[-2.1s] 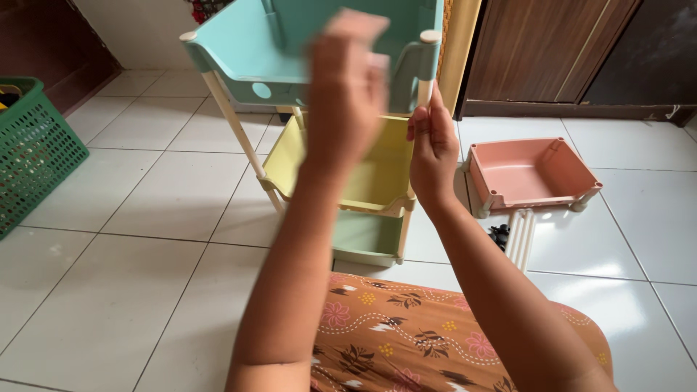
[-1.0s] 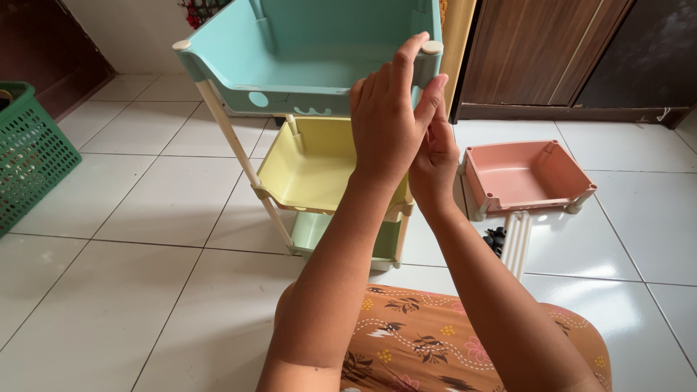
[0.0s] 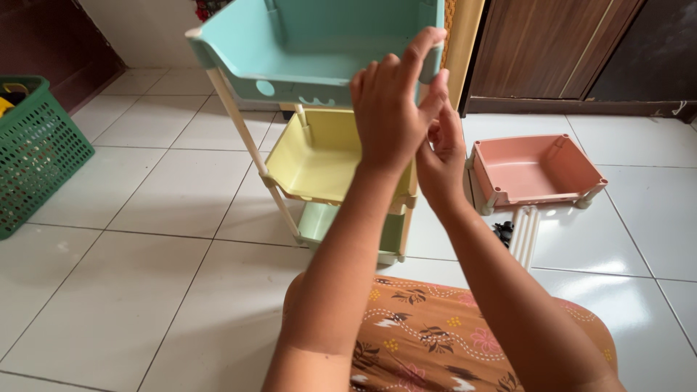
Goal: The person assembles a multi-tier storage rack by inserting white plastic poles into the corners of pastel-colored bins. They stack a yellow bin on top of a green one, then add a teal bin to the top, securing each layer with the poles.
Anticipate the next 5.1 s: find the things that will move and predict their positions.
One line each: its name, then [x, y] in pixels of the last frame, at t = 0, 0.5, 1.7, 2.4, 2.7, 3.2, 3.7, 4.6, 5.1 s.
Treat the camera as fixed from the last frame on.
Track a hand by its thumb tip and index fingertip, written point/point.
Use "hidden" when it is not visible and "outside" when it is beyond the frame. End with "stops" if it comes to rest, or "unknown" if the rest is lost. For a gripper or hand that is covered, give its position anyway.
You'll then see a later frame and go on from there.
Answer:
three-tier pastel storage rack: [335, 155] [318, 159] stops
left hand: [442, 64]/[435, 28] [274, 90]/[268, 65] [248, 95]/[237, 70] [248, 97]/[238, 76] [247, 94]/[235, 72] [209, 63]/[235, 72] [208, 67]/[229, 70] [209, 75]/[238, 90] [214, 78]/[241, 92]
right hand: [415, 125]/[431, 89] [421, 92]/[416, 78] [384, 31]/[391, 24] [383, 52]/outside [385, 53]/outside outside/[397, 10] outside/[398, 13] [414, 10]/[409, 20] [413, 14]/[411, 23]

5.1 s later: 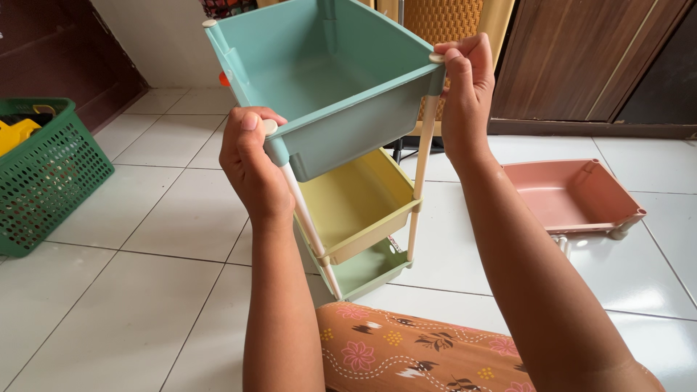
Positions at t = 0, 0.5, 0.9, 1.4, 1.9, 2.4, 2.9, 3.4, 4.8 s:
three-tier pastel storage rack: [351, 196] [351, 197] [349, 196] [349, 198] [340, 191] [335, 178] [336, 192] [331, 216] [329, 240]
left hand: [250, 120]/[276, 132] [250, 119]/[268, 120] [246, 122]/[258, 114] [254, 109]/[267, 106] [402, 203]/[392, 183] [347, 203]/[353, 193] [315, 219]/[309, 206] [311, 236]/[308, 225] [407, 196]/[411, 190]
right hand: [455, 52]/[451, 60] [442, 46]/[448, 58] [444, 47]/[445, 55] [436, 86]/[439, 61] [424, 191]/[429, 175] [418, 236]/[439, 214] [429, 246]/[444, 232] [449, 224]/[448, 222] [432, 212]/[435, 201]

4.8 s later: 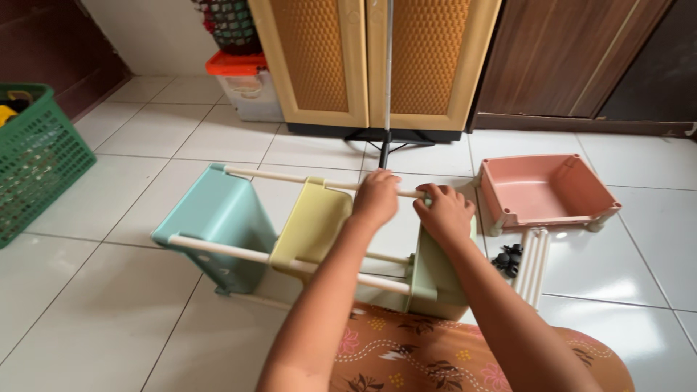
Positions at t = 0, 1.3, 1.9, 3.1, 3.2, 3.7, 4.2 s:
left hand: [392, 186]/[397, 180] [412, 196]/[411, 198] [407, 212]/[407, 199] [421, 234]/[414, 236] stops
right hand: [417, 203]/[420, 191] [421, 203]/[413, 197] [403, 252]/[414, 218] [423, 240]/[418, 235] stops

